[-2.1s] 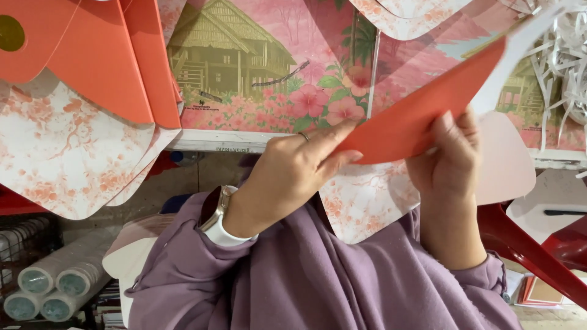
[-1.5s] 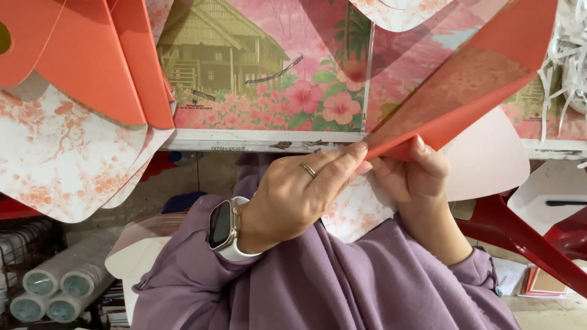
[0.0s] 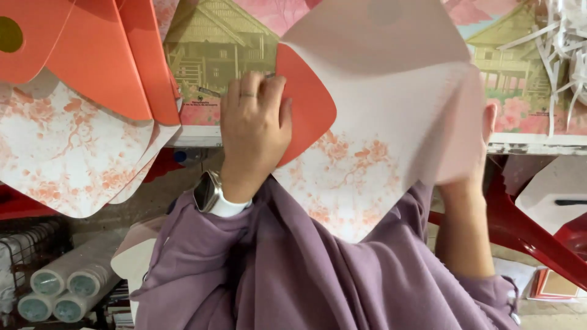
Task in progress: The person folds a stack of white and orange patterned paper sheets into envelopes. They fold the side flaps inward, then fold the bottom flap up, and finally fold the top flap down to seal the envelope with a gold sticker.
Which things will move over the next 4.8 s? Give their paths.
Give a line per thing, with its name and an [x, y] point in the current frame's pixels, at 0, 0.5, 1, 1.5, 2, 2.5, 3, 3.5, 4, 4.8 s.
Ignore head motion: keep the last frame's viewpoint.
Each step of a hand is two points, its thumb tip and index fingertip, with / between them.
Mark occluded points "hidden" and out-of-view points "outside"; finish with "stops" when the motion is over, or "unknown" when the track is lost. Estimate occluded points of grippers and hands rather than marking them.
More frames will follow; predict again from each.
orange floral envelope with gold seal: [362, 115] [352, 119] [349, 113] [351, 116] [353, 118] [344, 113] [391, 117] [391, 142] [388, 145] [353, 116]
left hand: [280, 97]/[282, 83] [284, 87]/[282, 78] [283, 86]/[275, 71] [311, 87]/[332, 69] [342, 103]/[366, 79] [276, 69]/[271, 37] [303, 82]/[297, 59] [358, 116]/[362, 101] [353, 116]/[354, 103] [285, 90]/[278, 81]
right hand: [511, 123]/[507, 103] [430, 104]/[424, 82] [422, 88]/[425, 79] [392, 98]/[395, 93] [423, 98]/[422, 86] [411, 67]/[398, 48] [526, 98]/[526, 139] [378, 90]/[381, 74] [364, 94]/[375, 84] [432, 94]/[433, 72]

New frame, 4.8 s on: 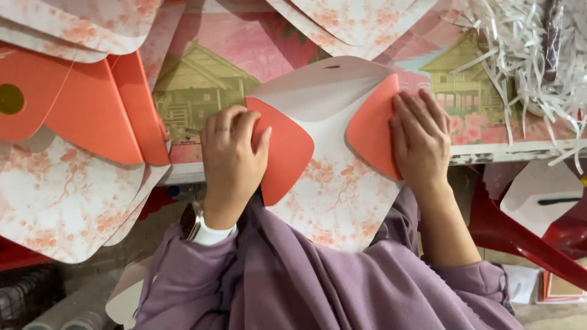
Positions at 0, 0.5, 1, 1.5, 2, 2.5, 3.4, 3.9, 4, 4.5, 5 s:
orange floral envelope with gold seal: [330, 142] [326, 140] [327, 140] [326, 130] [61, 138] [39, 118] [46, 148] stops
orange floral envelope with gold seal: hidden hidden hidden outside outside outside outside outside [379, 36] [343, 137] [333, 154]
orange floral envelope with gold seal: [83, 18] [83, 18] [83, 18] [83, 18] [83, 18] [83, 18] outside [59, 13] stops
left hand: [264, 126]/[256, 119] [268, 114]/[268, 76] [276, 116]/[306, 98] [248, 163]/[240, 137] outside [33, 152]/outside [48, 21]/outside unknown
right hand: [396, 118]/[394, 100] [385, 111]/[395, 66] [377, 129]/[362, 106] [366, 159]/[371, 144] [392, 136]/[395, 123] [383, 41]/[379, 51] [397, 67]/[387, 51] [422, 81]/[425, 82] [447, 134]/[436, 141] [387, 171]/[376, 160] [415, 100]/[404, 95]

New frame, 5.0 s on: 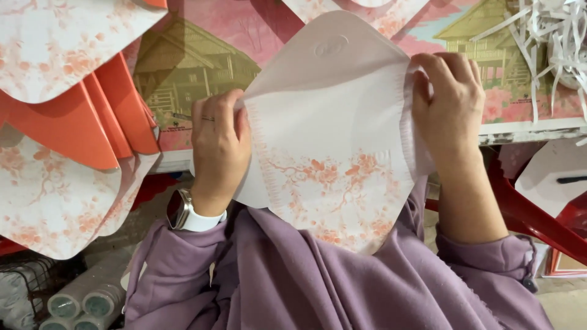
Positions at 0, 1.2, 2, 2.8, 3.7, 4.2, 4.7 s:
orange floral envelope with gold seal: [330, 138] [328, 139] [328, 134] [329, 119] [344, 118] [341, 111] [308, 132]
left hand: [238, 108]/[239, 94] [232, 112]/[221, 104] [277, 119]/[254, 87] [273, 114]/[245, 77] [301, 111]/[334, 82] [299, 118]/[331, 88] [254, 162]/[242, 128]
right hand: [425, 74]/[413, 68] [407, 102]/[404, 79] [405, 94]/[400, 78] [406, 92]/[400, 78] [357, 106]/[348, 87] [360, 119]/[343, 91] [381, 118]/[357, 89]

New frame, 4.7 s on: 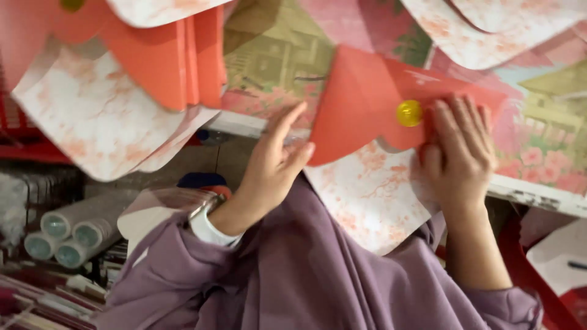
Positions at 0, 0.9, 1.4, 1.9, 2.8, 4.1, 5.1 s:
orange floral envelope with gold seal: [385, 133] [362, 56] [423, 87] [401, 85] [125, 18] stops
orange floral envelope with gold seal: hidden hidden hidden hidden outside [400, 142] [398, 138]
left hand: [312, 146]/[311, 110] [240, 103]/[247, 63] [295, 112]/[288, 82] [243, 94]/[239, 80] [69, 118]/[15, 49] [328, 86]/[333, 88] [302, 114]/[317, 92]
right hand: [447, 143]/[434, 108] [481, 102]/[500, 48] [512, 136]/outside [497, 128]/outside [585, 119]/[560, 130] [494, 121]/[494, 116] [480, 131]/[479, 121]

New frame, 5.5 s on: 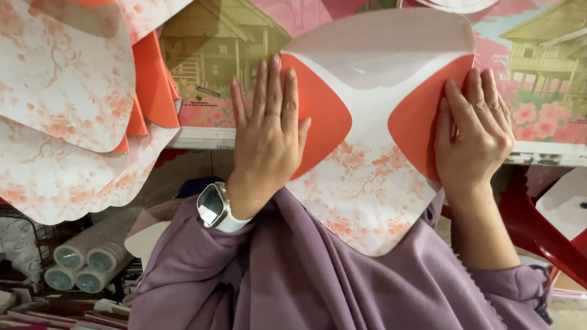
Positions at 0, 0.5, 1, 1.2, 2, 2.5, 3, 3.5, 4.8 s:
orange floral envelope with gold seal: [369, 124] [368, 111] [380, 101] [373, 105] [364, 106] [233, 93] [350, 24] [379, 53] [404, 129]
left hand: [312, 114]/[292, 69] [300, 91]/[286, 47] [300, 74]/[319, 55] [332, 89]/[375, 47] [321, 155]/[335, 123] [88, 152]/[68, 122] [182, 83]/[166, 39] [221, 104]/[200, 71] [167, 139]/[154, 104]
right hand: [456, 101]/[449, 86] [441, 100]/[444, 66] [438, 84]/[464, 34] [430, 66]/[418, 46] [425, 97]/[409, 57] [470, 107]/[455, 96] [562, 47]/outside [535, 109]/[564, 74] [444, 280]/[425, 258]

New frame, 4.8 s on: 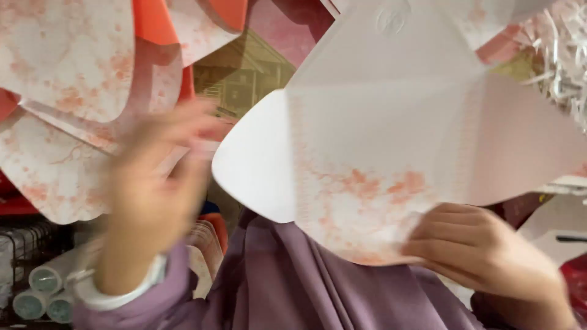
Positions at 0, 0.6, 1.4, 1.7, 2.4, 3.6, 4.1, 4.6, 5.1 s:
orange floral envelope with gold seal: [385, 142] [368, 159] [368, 144] [369, 143] [371, 142] [371, 136] [372, 139] [368, 144] [375, 144]
left hand: [196, 137]/[191, 108] [280, 124]/[303, 112] [284, 97]/[295, 87] [278, 94]/[289, 82] [280, 93]/[290, 91] [275, 115]/[290, 91] [319, 136]/[308, 95] [303, 114]/[303, 67] [323, 111]/[355, 91]
right hand: [420, 266]/[405, 250] [468, 130]/[465, 117] [458, 106]/[452, 96] [468, 110]/[452, 95] [470, 111]/[451, 95] [445, 124]/[445, 103] [438, 130]/[436, 114] [432, 132]/[463, 85] [427, 132]/[424, 96]

